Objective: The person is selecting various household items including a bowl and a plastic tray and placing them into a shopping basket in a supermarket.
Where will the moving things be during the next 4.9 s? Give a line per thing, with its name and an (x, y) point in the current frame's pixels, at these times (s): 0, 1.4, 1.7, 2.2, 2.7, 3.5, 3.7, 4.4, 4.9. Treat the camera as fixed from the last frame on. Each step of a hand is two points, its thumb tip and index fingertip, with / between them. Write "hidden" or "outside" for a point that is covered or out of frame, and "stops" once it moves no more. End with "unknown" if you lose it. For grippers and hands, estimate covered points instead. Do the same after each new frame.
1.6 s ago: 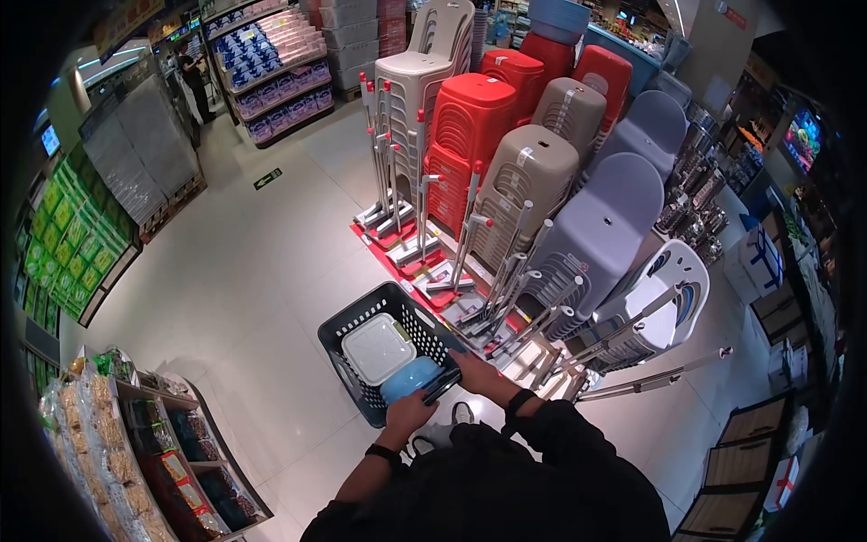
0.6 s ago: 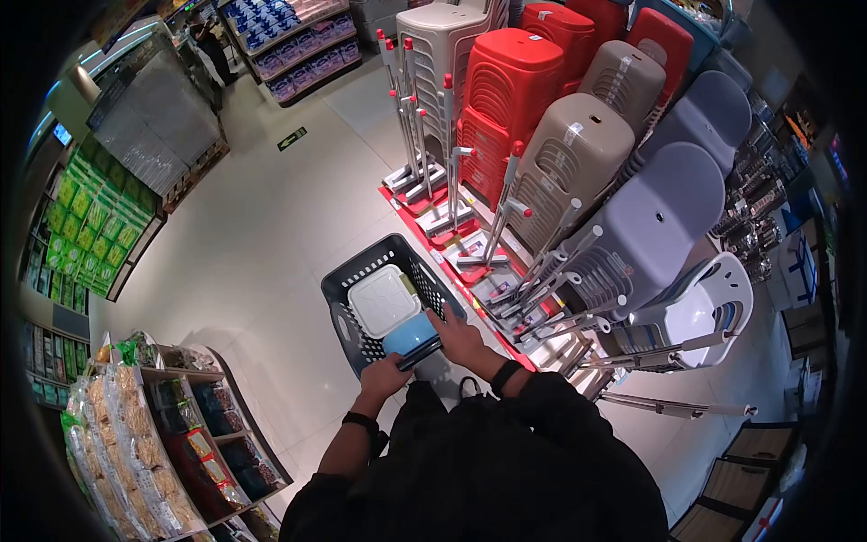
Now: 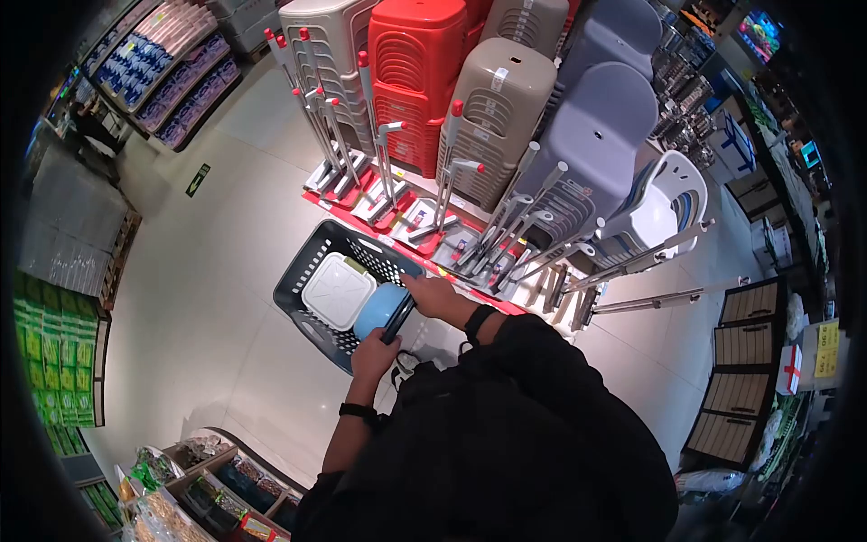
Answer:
dark wheeled shopping basket: (347, 294) (309, 264) (302, 263) (299, 255) stops
left hand: (399, 335)/(383, 330) (330, 282)/(315, 288) (326, 257)/(323, 263) (479, 205)/(475, 193) (514, 201)/(506, 193) (516, 199)/(506, 199) (526, 181)/(515, 167) (497, 120)/(484, 103) (466, 119)/(460, 117)
right hand: (422, 300)/(403, 275) (344, 266)/(334, 226) (385, 258)/(394, 233) (518, 239)/(551, 223) (535, 219)/(546, 219) (520, 208)/(541, 198) (540, 191)/(563, 178) (521, 158)/(531, 148) (470, 173)/(472, 160)

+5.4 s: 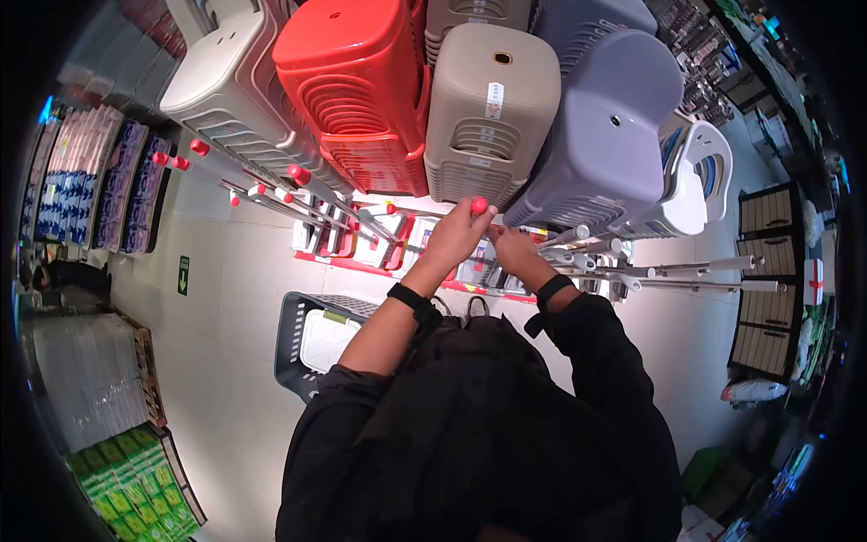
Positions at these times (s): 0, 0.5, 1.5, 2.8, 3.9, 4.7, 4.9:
dark wheeled shopping basket: (325, 344) (325, 344) (321, 347) (274, 328) (253, 320) (238, 308) (238, 308)
red-tipped broom and dustpan set: (478, 236) (455, 238) stops
left hand: (492, 208)/(474, 200) (397, 329)/(395, 317) (361, 407)/(328, 394) (271, 376)/(265, 375) (246, 360)/(243, 363) (307, 244)/(305, 214) (332, 217)/(323, 185)
right hand: (499, 246)/(491, 228) (436, 322)/(428, 305) (366, 382)/(341, 366) (284, 344)/(274, 336) (254, 333)/(247, 321) (369, 237)/(407, 220) (387, 207)/(417, 194)

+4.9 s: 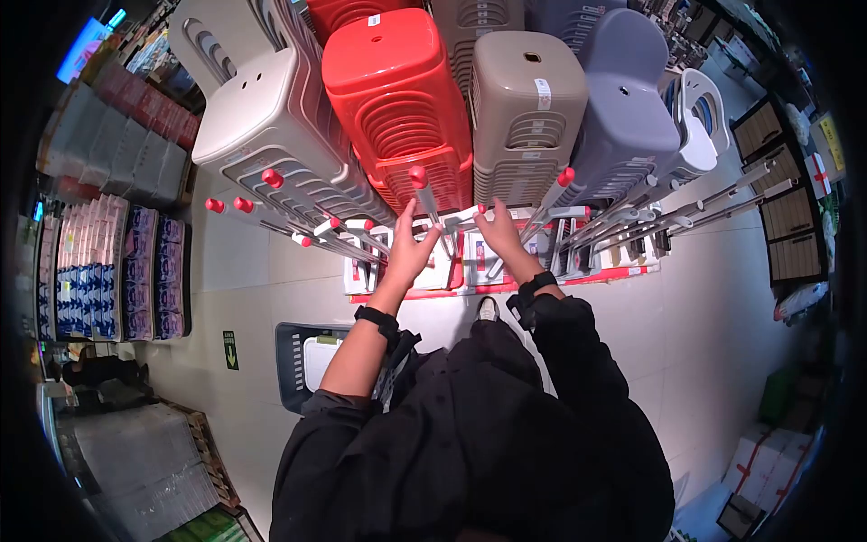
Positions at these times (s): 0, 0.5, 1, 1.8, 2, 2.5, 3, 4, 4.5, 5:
left hand: (439, 222)/(415, 197) (438, 209)/(428, 201) (345, 121)/(334, 119) (343, 90)/(333, 97) (341, 90)/(332, 97) (339, 187)/(339, 165) (327, 257)/(320, 233) (356, 426)/(348, 420) (358, 427)/(356, 425) (335, 420)/(318, 413)
right hand: (475, 208)/(495, 192) (476, 210)/(481, 206) (450, 92)/(467, 81) (429, 55)/(449, 53) (428, 56)/(448, 54) (451, 102)/(452, 89) (471, 199)/(472, 219) (355, 390)/(329, 379) (352, 389)/(346, 387) (310, 386)/(286, 386)

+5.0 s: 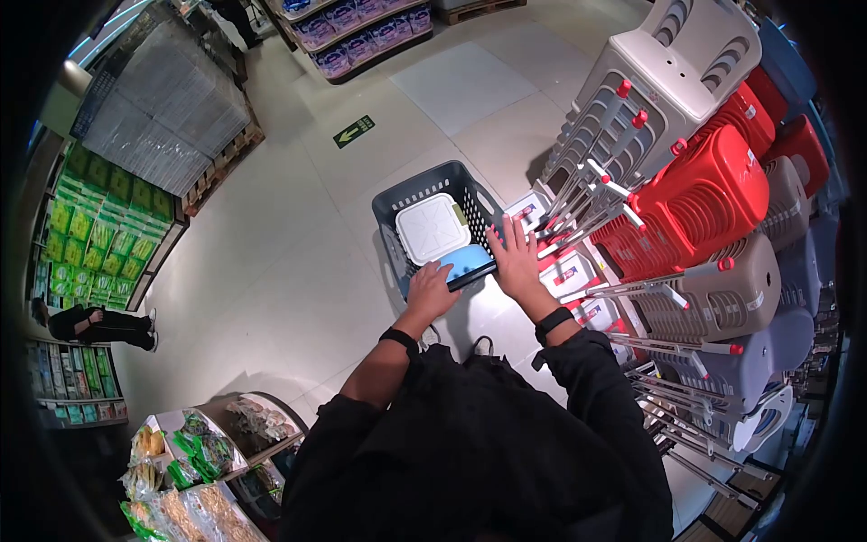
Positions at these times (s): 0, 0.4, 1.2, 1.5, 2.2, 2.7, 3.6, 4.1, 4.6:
dark wheeled shopping basket: (438, 230) (425, 210) (434, 159) (430, 144) (439, 111) (460, 95) (489, 68) (510, 57) (523, 44)
left hand: (460, 289)/(450, 267) (435, 272)/(436, 235) (411, 213)/(401, 179) (405, 189)/(396, 154) (410, 152)/(412, 121) (421, 125)/(426, 99) (452, 95)/(462, 86) (473, 77)/(485, 54) (494, 64)/(502, 60)
right hand: (502, 250)/(496, 226) (487, 233)/(476, 206) (460, 200)/(456, 186) (449, 192)/(446, 160) (450, 157)/(454, 125) (450, 138)/(461, 121) (486, 99)/(496, 84) (507, 83)/(514, 74) (526, 70)/(533, 66)

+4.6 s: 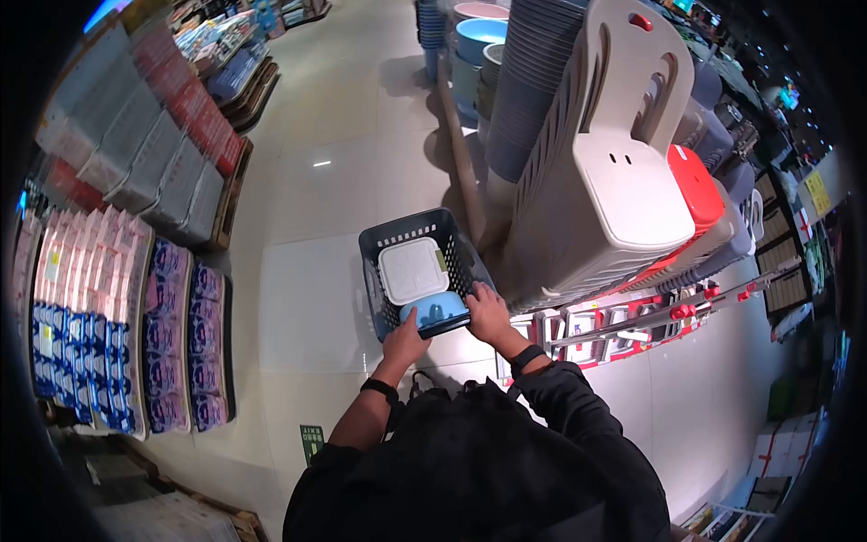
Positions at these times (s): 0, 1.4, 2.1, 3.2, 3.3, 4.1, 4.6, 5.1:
dark wheeled shopping basket: (420, 274) (396, 162) (398, 128) (399, 96) (400, 95) (415, 77) stops
tall stack of gray-blue baskets: (531, 88) (531, 88) (531, 88) (531, 88) (531, 88) (531, 88) (559, 60) (564, 81)
left hand: (434, 343)/(413, 311) (405, 219)/(393, 198) (386, 182)/(374, 151) (380, 136)/(377, 127) (380, 136)/(378, 129) (502, 39)/(518, 58) (519, 28)/(539, 43) (436, 90)/(437, 85)
right hand: (470, 310)/(470, 296) (437, 206)/(436, 197) (422, 172)/(422, 158) (411, 126)/(412, 119) (412, 126)/(413, 117) (535, 90)/(561, 107) (547, 73)/(576, 88) (463, 93)/(484, 89)

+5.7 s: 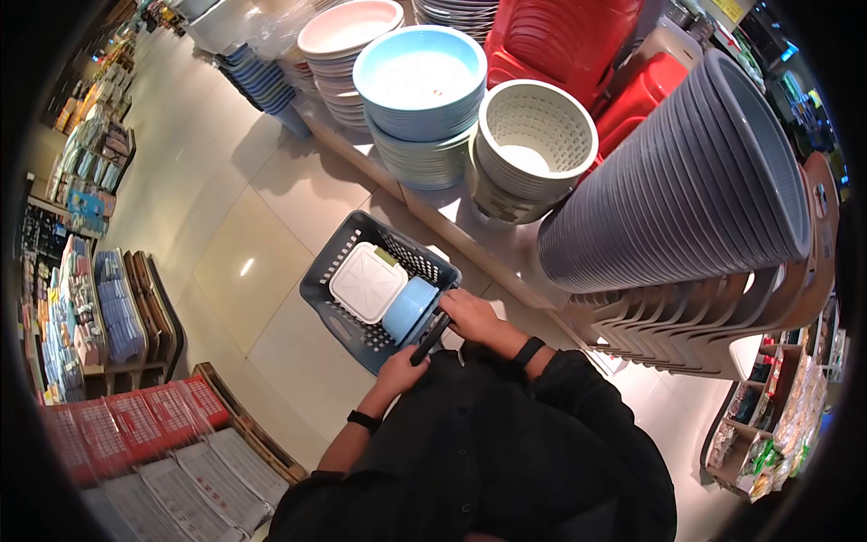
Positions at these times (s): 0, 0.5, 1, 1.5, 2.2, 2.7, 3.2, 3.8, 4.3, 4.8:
dark wheeled shopping basket: (375, 290) (331, 246) (294, 212) (292, 183) (366, 119) (366, 119) (366, 119) (286, 141) (248, 130) (237, 119)
left hand: (429, 355)/(421, 350) (363, 310)/(354, 300) (327, 274)/(321, 265) (329, 235)/(318, 222) (477, 124)/(486, 145) (483, 135)/(487, 148) (430, 130)/(436, 151) (329, 250)/(327, 248) (307, 211)/(302, 216) (284, 185)/(279, 192)
right hand: (449, 319)/(446, 305) (395, 277)/(391, 261) (359, 241)/(356, 228) (371, 213)/(379, 192) (559, 205)/(553, 213) (561, 205)/(548, 210) (535, 225)/(521, 233) (350, 210)/(352, 180) (320, 205)/(318, 197) (294, 179)/(294, 171)

